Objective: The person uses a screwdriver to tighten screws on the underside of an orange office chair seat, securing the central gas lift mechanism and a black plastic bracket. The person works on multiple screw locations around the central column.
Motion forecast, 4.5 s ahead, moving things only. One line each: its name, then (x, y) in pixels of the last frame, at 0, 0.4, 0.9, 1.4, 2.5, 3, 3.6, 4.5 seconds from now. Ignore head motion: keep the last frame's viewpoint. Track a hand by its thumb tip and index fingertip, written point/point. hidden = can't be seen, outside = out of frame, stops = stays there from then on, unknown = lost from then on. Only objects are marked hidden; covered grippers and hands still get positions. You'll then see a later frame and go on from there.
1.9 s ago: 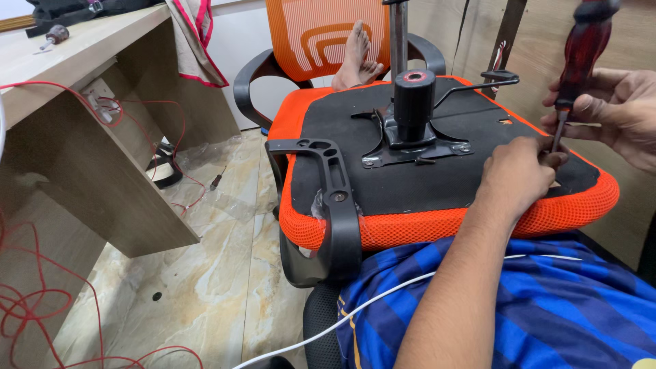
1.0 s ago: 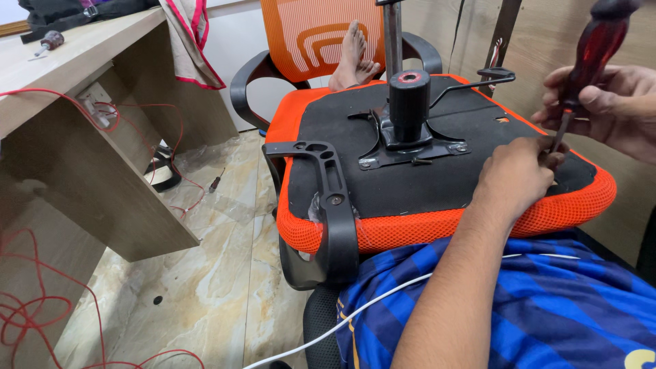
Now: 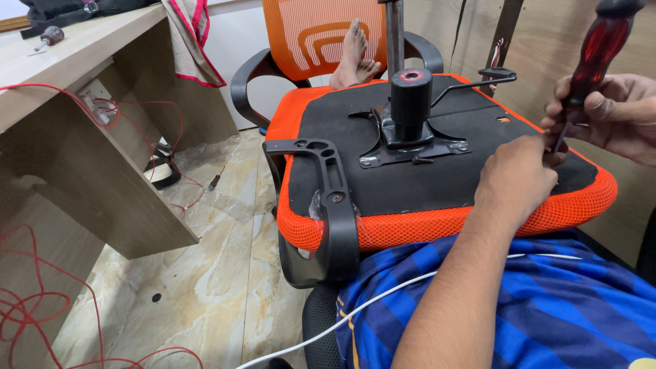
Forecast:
red and black screwdriver: (590, 68) (586, 69) (595, 68) (612, 70) (582, 59) (582, 64) stops
left hand: (561, 160)/(556, 153) (561, 160)/(558, 152) (561, 162)/(560, 155) (561, 162)/(564, 149) (550, 164)/(562, 147) (548, 165)/(562, 145) (565, 149)/(566, 144) (562, 148)/(569, 147)
right hand: (584, 94)/(559, 94) (580, 98)/(558, 95) (585, 97)/(563, 97) (637, 67)/(576, 62) (570, 56)/(560, 67) (590, 54)/(550, 53) (611, 32)/(572, 69) (589, 14)/(594, 62)

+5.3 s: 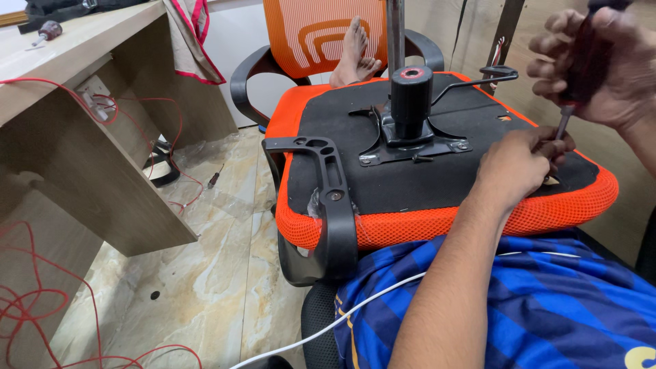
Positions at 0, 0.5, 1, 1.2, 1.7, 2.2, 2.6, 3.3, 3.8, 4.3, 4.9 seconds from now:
red and black screwdriver: (587, 64) (582, 62) (584, 63) (580, 65) (590, 74) (590, 62) (580, 70) (562, 61) (458, 123) (442, 143) (446, 145)
left hand: (561, 147)/(567, 144) (559, 147)/(567, 147) (559, 146)/(570, 145) (559, 147)/(572, 144) (564, 153)/(565, 146) (565, 153)/(559, 148) (566, 156)/(554, 151) (562, 153)/(555, 146) (557, 181)/(564, 170) (390, 154)/(390, 149) (429, 165)/(412, 156)
right hand: (579, 23)/(593, 54) (562, 31)/(588, 52) (569, 28)/(581, 51) (561, 32)/(589, 56) (574, 26)/(583, 39) (572, 27)/(600, 51) (562, 42)/(570, 55) (538, 64)/(539, 72) (445, 148)/(442, 139) (448, 158)/(443, 147) (444, 163)/(438, 151)

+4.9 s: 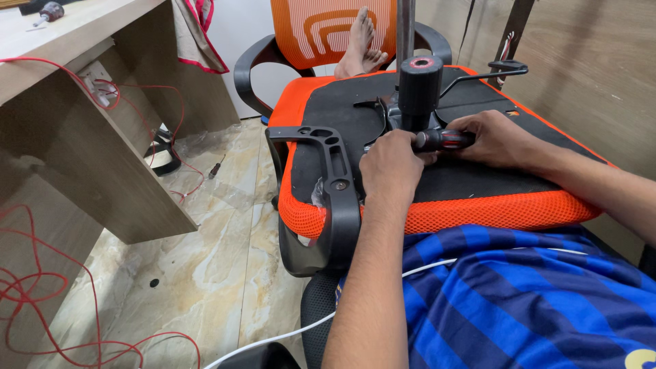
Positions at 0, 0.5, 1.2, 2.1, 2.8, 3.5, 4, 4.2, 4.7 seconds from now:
red and black screwdriver: (453, 139) (458, 92) (426, 148) (412, 136) (416, 60) (392, 66) (395, 65) (394, 60) (380, 63)
black screw: hidden hidden hidden hidden (359, 127) (371, 149) (370, 150) (370, 150) hidden
left hand: (435, 159)/(418, 149) (399, 132)/(379, 128) (280, 190)/(277, 196) (282, 164)/(266, 174) (365, 134)/(359, 125) (359, 146)/(370, 143) (356, 141)/(362, 137) (356, 141)/(360, 136) (360, 139)/(367, 133)
right hand: (450, 157)/(444, 145) (446, 111)/(445, 109) (429, 161)/(416, 141) (412, 147)/(403, 130) (403, 68)/(401, 62) (382, 88)/(375, 80) (383, 84)/(383, 80) (379, 80)/(378, 75) (366, 88)/(368, 77)

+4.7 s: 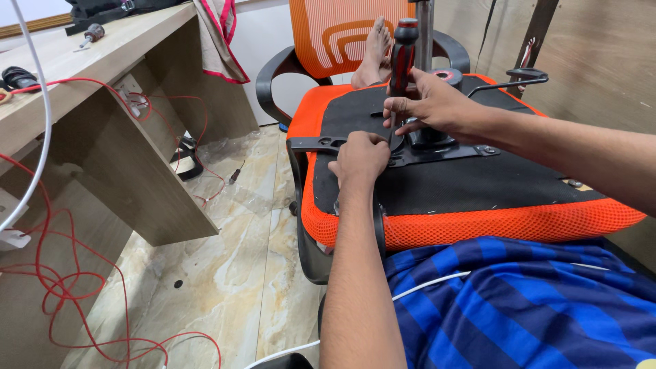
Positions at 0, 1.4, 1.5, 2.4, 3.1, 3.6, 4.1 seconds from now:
left hand: (380, 149)/(386, 143) (378, 145)/(386, 140) (377, 144)/(387, 140) (370, 141)/(381, 134) (397, 141)/(391, 139) stops
right hand: (387, 101)/(387, 90) (386, 95)/(390, 86) (387, 94)/(388, 82) (389, 95)/(389, 81) (386, 88)/(385, 76) (381, 58)/(384, 67) (380, 79)/(398, 59)

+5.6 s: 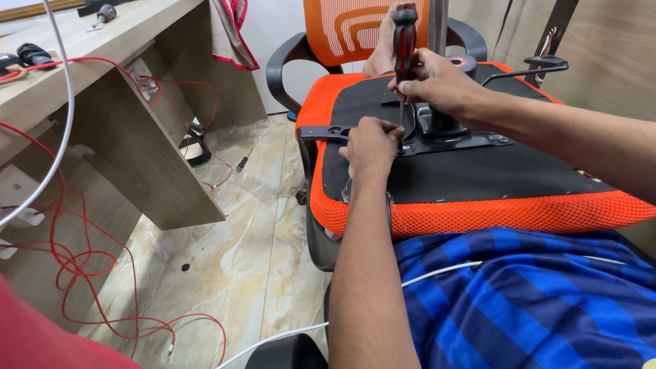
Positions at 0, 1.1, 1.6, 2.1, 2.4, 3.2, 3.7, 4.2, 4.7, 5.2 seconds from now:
right hand: (398, 84)/(397, 64) (395, 88)/(393, 76) (395, 91)/(403, 80) (391, 91)/(397, 81) (397, 85)/(395, 72) (399, 84)/(396, 71) (394, 92)/(398, 72) (397, 93)/(398, 77) (397, 91)/(398, 67) (398, 87)/(394, 62)

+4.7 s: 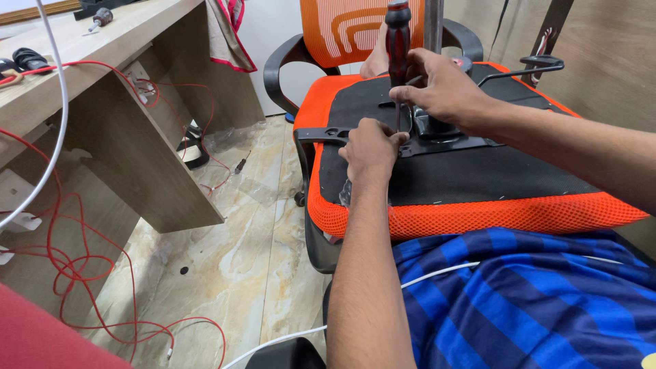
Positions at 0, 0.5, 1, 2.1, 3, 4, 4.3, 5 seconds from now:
red and black screwdriver: (398, 62) (395, 63) (405, 61) (408, 60) (397, 140) (404, 148) (406, 148) (409, 151)
orange chair seat with black underside: (457, 150) (457, 150) (457, 150) (457, 150) (461, 148) (468, 152) (471, 153) (471, 159)
left hand: (406, 139)/(397, 142) (407, 136)/(399, 137) (399, 135)/(396, 132) (396, 135)/(394, 134) (352, 134)/(353, 134) (340, 166)/(346, 183) (339, 168)/(347, 183) (339, 168)/(340, 191)
right hand: (394, 93)/(395, 69) (395, 89)/(391, 64) (396, 87)/(396, 72) (401, 86)/(401, 67) (411, 147)/(393, 125) (430, 149)/(405, 134) (431, 151)/(405, 134) (435, 157)/(407, 141)

